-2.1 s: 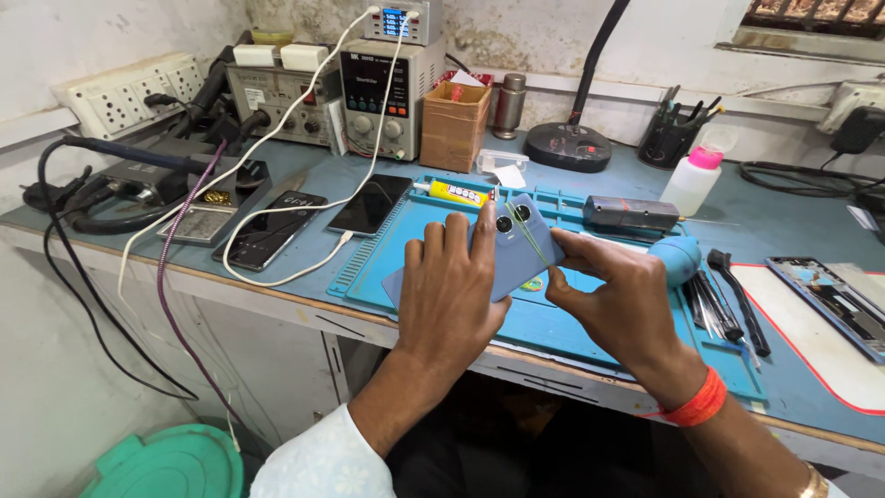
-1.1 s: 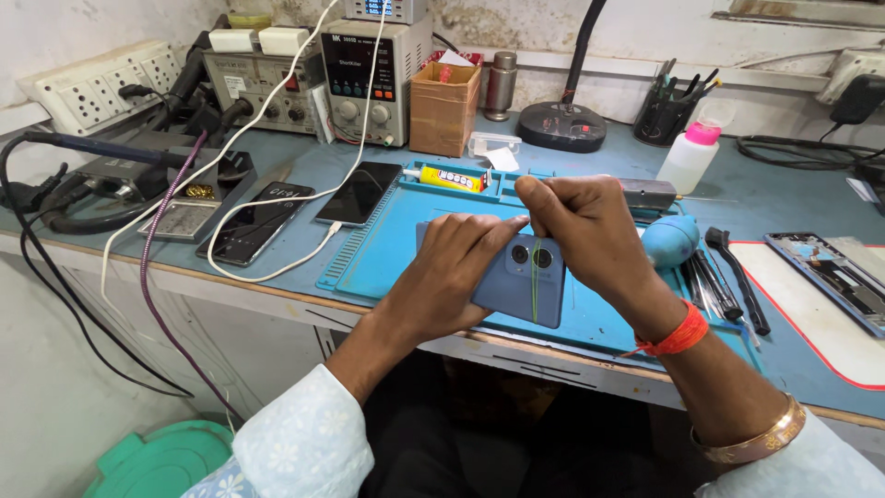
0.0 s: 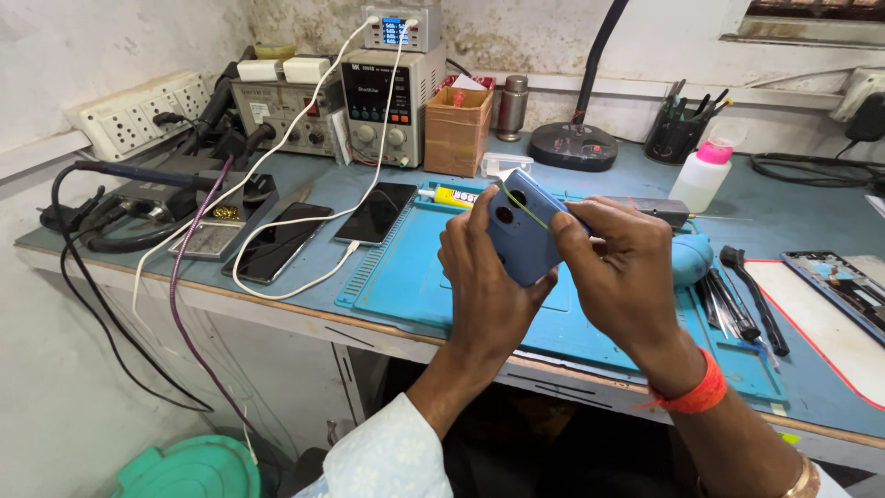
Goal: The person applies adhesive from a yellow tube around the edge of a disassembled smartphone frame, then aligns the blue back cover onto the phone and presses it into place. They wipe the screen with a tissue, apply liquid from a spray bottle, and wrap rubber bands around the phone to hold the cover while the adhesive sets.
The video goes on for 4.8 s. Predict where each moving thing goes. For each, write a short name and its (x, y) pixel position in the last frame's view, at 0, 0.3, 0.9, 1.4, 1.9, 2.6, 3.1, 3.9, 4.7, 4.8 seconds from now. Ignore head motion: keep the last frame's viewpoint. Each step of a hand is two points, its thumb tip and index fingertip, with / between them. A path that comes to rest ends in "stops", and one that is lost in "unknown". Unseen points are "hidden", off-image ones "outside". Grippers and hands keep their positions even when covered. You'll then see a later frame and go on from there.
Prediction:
blue smartphone: (526, 232) (527, 267) (524, 266) (518, 251) (488, 220) (471, 257) (479, 280) (519, 234) (516, 259) (517, 259)
green rubber band: (528, 212) (528, 212) (529, 213) (529, 214) (473, 166) hidden hidden (486, 287) (500, 308) (501, 308)
green rubber band: hidden hidden hidden hidden hidden (535, 284) (560, 268) hidden hidden hidden
left hand: (557, 270)/(487, 186) (522, 244)/(515, 201) (519, 238)/(516, 216) (494, 200)/(505, 187) (449, 179)/(446, 161) (488, 247)/(492, 220) (499, 276)/(505, 254) (509, 198)/(507, 170) (507, 223)/(509, 202) (505, 221)/(509, 201)
right hand: (561, 216)/(553, 210) (554, 241)/(549, 225) (539, 242)/(542, 228) (569, 213)/(555, 193) (515, 264)/(508, 243) (534, 285)/(529, 261) (563, 261)/(563, 258) (562, 238)/(558, 215) (546, 237)/(547, 221) (548, 236)/(545, 224)

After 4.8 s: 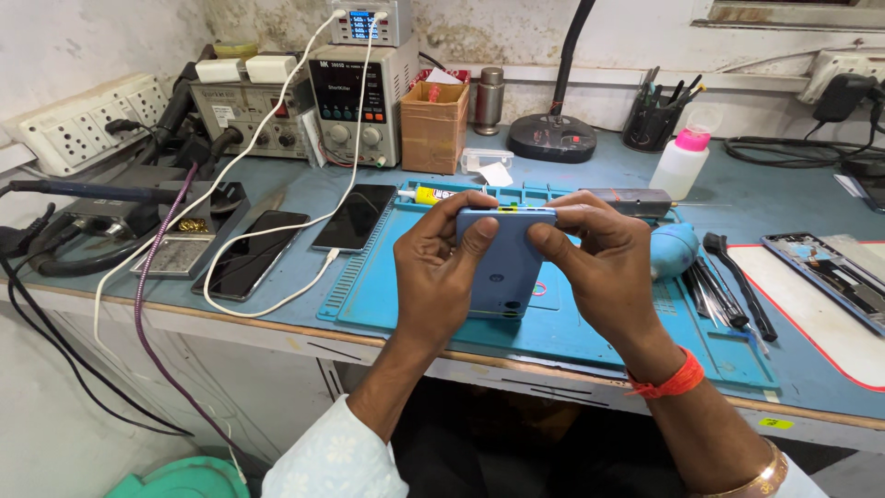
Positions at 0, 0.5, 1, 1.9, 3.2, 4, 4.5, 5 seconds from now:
blue smartphone: (505, 261) (512, 257) (514, 258) (504, 257) (514, 256) (513, 259) (513, 259) (541, 262)
green rubber band: (491, 313) (499, 309) (501, 308) (497, 314) (496, 317) (498, 321) (498, 320) (516, 324)
green rubber band: hidden (546, 188) hidden hidden (573, 183) (554, 182) (553, 190) (558, 194)
left hand: (491, 224)/(494, 202) (508, 219)/(505, 195) (513, 221)/(508, 201) (490, 199)/(494, 191) (511, 197)/(513, 179) (510, 207)/(512, 191) (509, 205)/(512, 190) (555, 224)/(541, 201)
right hand: (535, 235)/(531, 223) (538, 223)/(543, 200) (549, 217)/(541, 200) (549, 209)/(526, 203) (590, 157)/(568, 179) (574, 179)/(558, 193) (569, 210)/(557, 208) (573, 215)/(566, 199)

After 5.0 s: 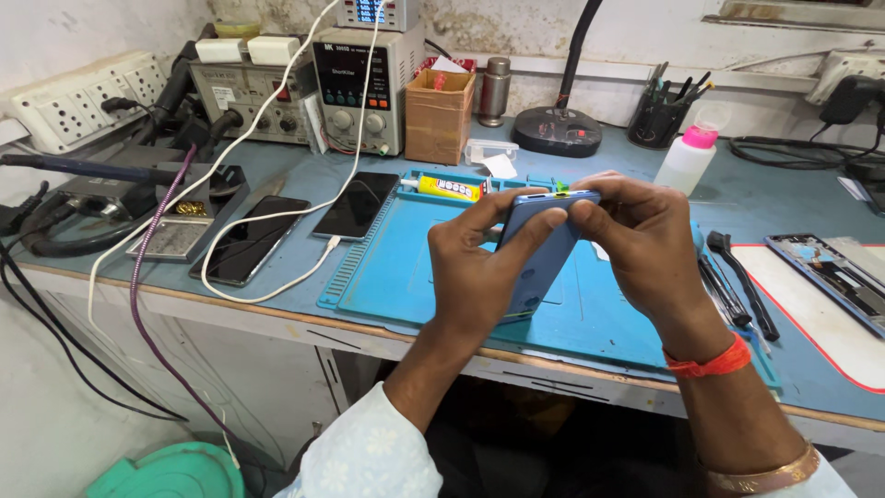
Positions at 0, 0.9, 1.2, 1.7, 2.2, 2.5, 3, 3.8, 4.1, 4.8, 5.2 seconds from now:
blue smartphone: (542, 255) (543, 253) (557, 244) (532, 257) (523, 262) (515, 256) (518, 257) (498, 273) (520, 280) (495, 286) (515, 304)
green rubber band: (516, 315) (507, 312) (516, 312) (454, 302) (447, 305) (446, 298) (483, 327) (485, 363) (467, 364) (424, 367) hidden
green rubber band: (561, 187) (583, 182) (589, 177) (599, 169) (578, 194) (564, 196) (549, 187) (548, 204) (558, 295) (545, 237) (549, 316)
left hand: (558, 217)/(545, 194) (514, 210)/(548, 202) (555, 240)/(551, 198) (552, 241)/(562, 156) (557, 241)/(565, 193) (547, 224)/(546, 196) (523, 192)/(529, 183) (494, 267)/(543, 257) (502, 319)/(584, 260) (488, 291)/(537, 291) (492, 361)/(598, 276)
right hand: (576, 208)/(570, 193) (594, 201)/(580, 192) (616, 191)/(596, 186) (619, 179)/(612, 159) (593, 198)/(601, 181) (592, 202)/(611, 180) (568, 216)/(579, 241) (744, 192)/(710, 218) (639, 217)/(557, 189) (737, 293)/(679, 323) (647, 220)/(595, 217)

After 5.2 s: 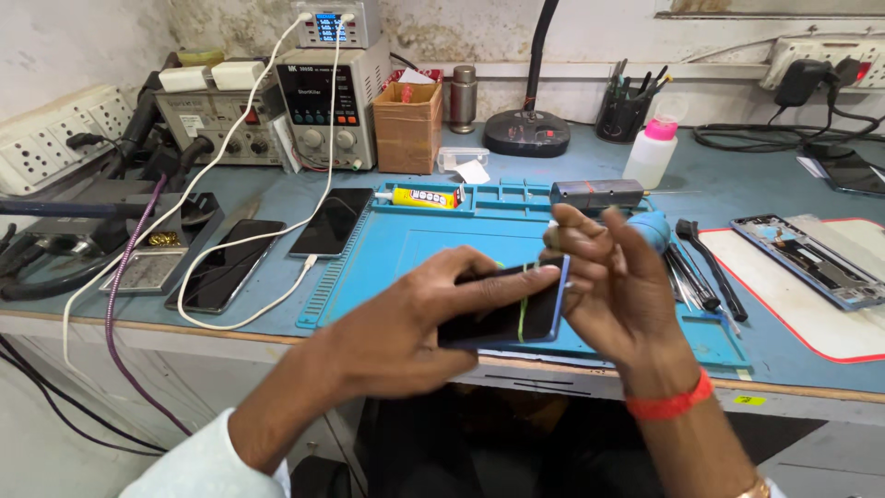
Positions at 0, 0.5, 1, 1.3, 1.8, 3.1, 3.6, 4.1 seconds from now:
blue smartphone: (484, 307) (475, 254) (480, 235) (479, 236) (489, 259) (468, 252) (467, 276) (467, 275)
green rubber band: hidden hidden hidden hidden hidden (438, 323) (428, 356) (422, 349)
green rubber band: (523, 315) (516, 239) (512, 210) (511, 209) (536, 255) (493, 184) (497, 208) (507, 206)
pink-red rubber band: (515, 284) (515, 284) (515, 284) (515, 284) hidden (523, 236) (557, 224) (497, 236)
left hand: (467, 364)/(558, 274) (483, 279)/(502, 216) (491, 267)/(468, 186) (493, 274)/(473, 187) (488, 289)/(499, 214) (459, 264)/(510, 239) (432, 302)/(513, 279) (451, 292)/(498, 238)
right hand: (606, 215)/(558, 216) (507, 276)/(512, 231) (536, 241)/(543, 196) (535, 244)/(532, 208) (502, 196)/(523, 219) (525, 224)/(519, 211) (595, 195)/(587, 209) (549, 286)/(540, 269)

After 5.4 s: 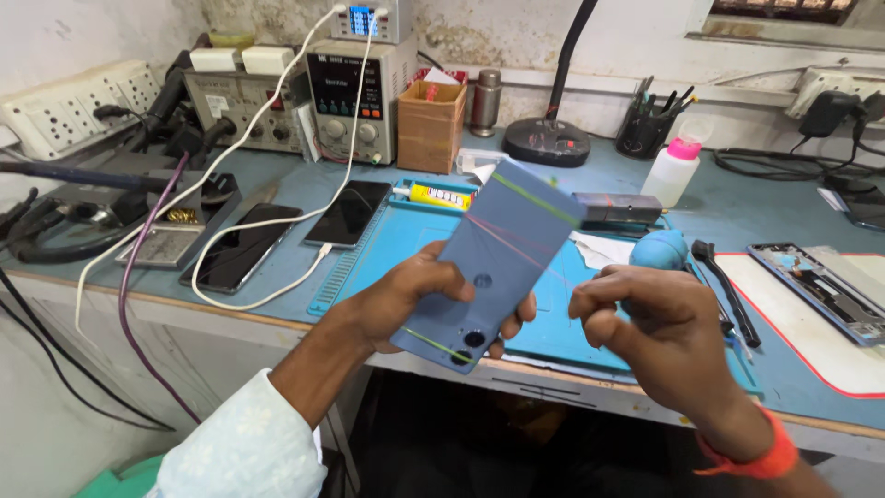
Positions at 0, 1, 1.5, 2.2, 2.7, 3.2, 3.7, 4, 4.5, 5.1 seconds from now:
blue smartphone: (488, 267) (505, 278) (513, 241) (502, 244) (496, 250) (492, 264) (502, 267) (500, 266) (499, 261) (428, 233)
green rubber band: (436, 346) hidden hidden (480, 321) (476, 304) hidden hidden hidden hidden (463, 287)
green rubber band: (535, 199) (551, 240) (542, 175) (516, 170) (509, 208) (505, 239) (479, 244) (476, 239) (495, 228) (400, 185)
pink-red rubber band: (519, 249) (530, 263) (528, 207) (505, 209) (496, 236) (501, 261) (514, 266) (507, 261) (496, 254) (415, 219)
left hand: (466, 288)/(525, 272) (507, 314)/(522, 229) (537, 263)/(528, 196) (467, 217)/(498, 196) (488, 247)/(486, 211) (487, 243)/(492, 216) (506, 246)/(502, 223) (507, 240)/(503, 218) (456, 209)/(496, 208) (426, 205)/(422, 139)
right hand: (583, 328)/(568, 309) (540, 295)/(537, 242) (571, 246)/(599, 213) (543, 235)/(549, 215) (534, 236)/(543, 199) (533, 243)/(535, 210) (530, 240)/(533, 221) (530, 237)/(532, 216) (525, 228)/(524, 207) (526, 274)/(520, 259)

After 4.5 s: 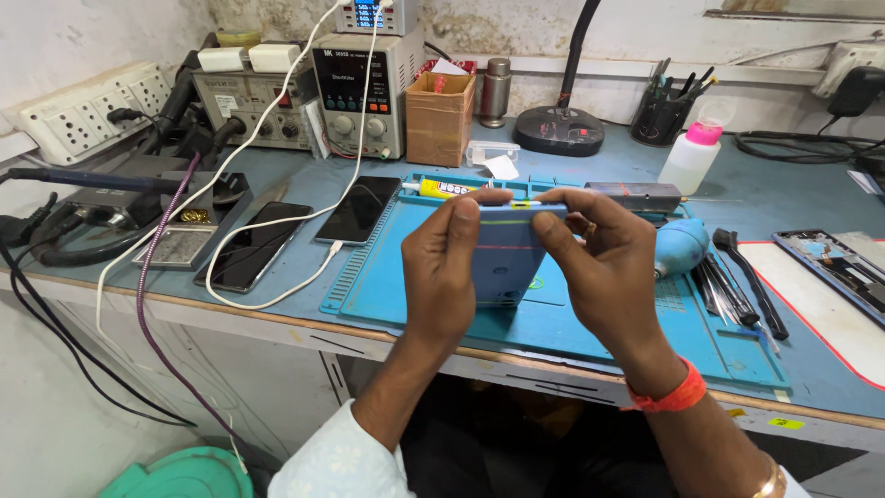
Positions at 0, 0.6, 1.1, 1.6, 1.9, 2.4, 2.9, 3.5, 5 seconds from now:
blue smartphone: (510, 255) (438, 228) (412, 267) (444, 264) (446, 266) (445, 211) (492, 226) (508, 238) (577, 271)
green rubber band: hidden (474, 282) (472, 258) (501, 251) (504, 251) (481, 160) (511, 158) (538, 166) (652, 273)
green rubber band: (506, 221) (409, 179) (344, 283) (387, 290) (391, 296) (404, 278) (466, 304) (470, 327) hidden
pink-red rubber band: (507, 248) (424, 214) (380, 271) (414, 277) (419, 289) (430, 256) (488, 274) (497, 296) hidden
green rubber band: hidden (523, 270) (525, 250) (527, 266) (527, 266) (541, 246) (541, 244) (579, 229) (616, 204)
left hand: (465, 203)/(507, 200) (435, 199)/(429, 131) (381, 270)/(377, 247) (418, 272)/(422, 241) (441, 274)/(444, 245) (428, 228)/(444, 201) (472, 254)/(514, 241) (471, 269)/(537, 261) (513, 315)/(578, 233)
right hand: (537, 220)/(536, 198) (539, 267)/(533, 252) (531, 239)/(534, 241) (550, 259)/(551, 252) (552, 254)/(542, 245) (545, 240)/(547, 244) (548, 221)/(543, 210) (597, 215)/(592, 230) (683, 232)/(605, 194)

